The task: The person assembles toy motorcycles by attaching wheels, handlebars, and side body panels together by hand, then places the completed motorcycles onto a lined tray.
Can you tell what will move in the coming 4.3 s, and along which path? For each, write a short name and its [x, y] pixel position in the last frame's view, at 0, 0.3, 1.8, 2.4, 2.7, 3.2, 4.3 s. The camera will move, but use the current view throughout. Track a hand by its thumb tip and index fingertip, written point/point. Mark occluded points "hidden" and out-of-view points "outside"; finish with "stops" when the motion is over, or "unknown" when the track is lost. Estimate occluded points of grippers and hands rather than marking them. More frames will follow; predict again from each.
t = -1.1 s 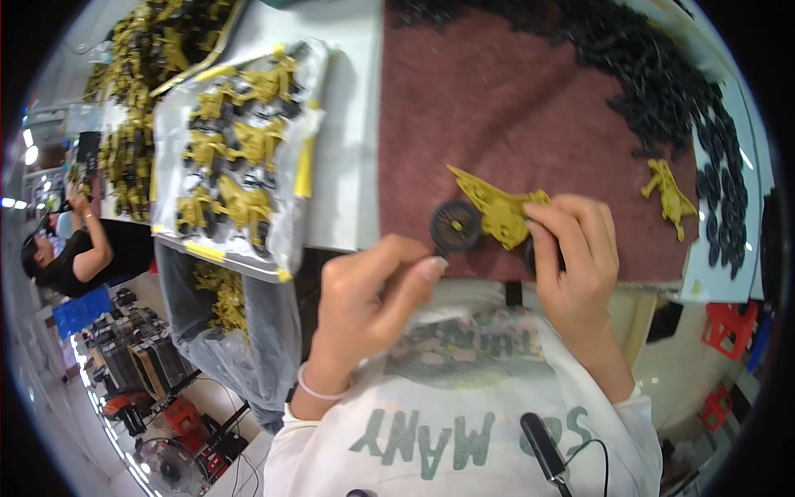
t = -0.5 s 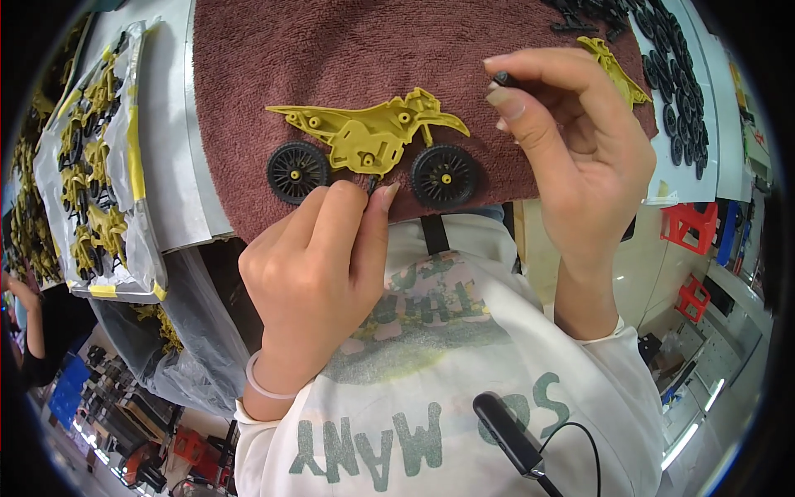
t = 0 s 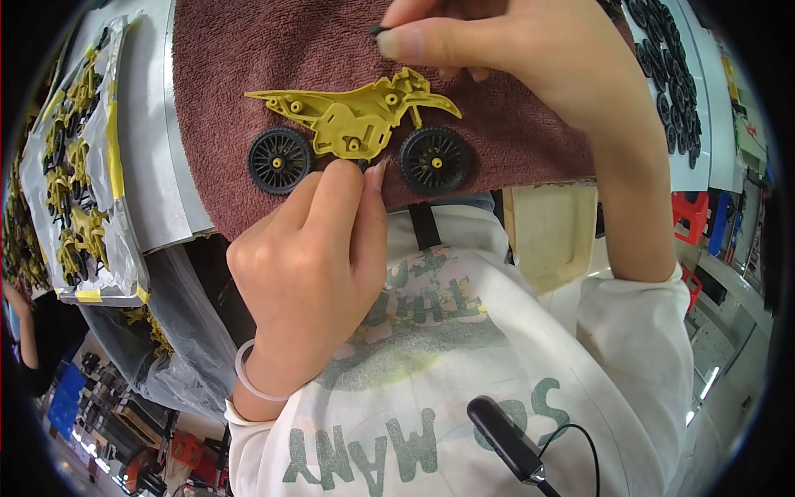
yellow motorcycle body half with black wheels: [354, 122] [354, 122] [350, 70] [360, 74] [356, 76] [362, 85] [361, 99]
yellow motorcycle side panel: hidden hidden [621, 46] [368, 54] [352, 59] [357, 69] [357, 80]
black toy handlebar: [379, 31] [362, 58] [380, 7] [380, 5] [374, 8] [387, 9] [387, 10]
small black kickstand: [363, 165] [367, 164] [360, 122] [370, 123] [369, 122] [375, 131] [374, 138]
left hand: [369, 176]/[347, 206] [366, 178]/[349, 203] [305, 108]/[310, 40] [299, 127]/[281, 29] [286, 116]/[289, 31] [306, 115]/[294, 50] [313, 140]/[281, 72]
right hand: [388, 41]/[398, 39] [367, 64]/[397, 59] [612, 55]/outside [420, 68]/outside [416, 76]/[396, 21] [424, 82]/[412, 39] [411, 86]/outside

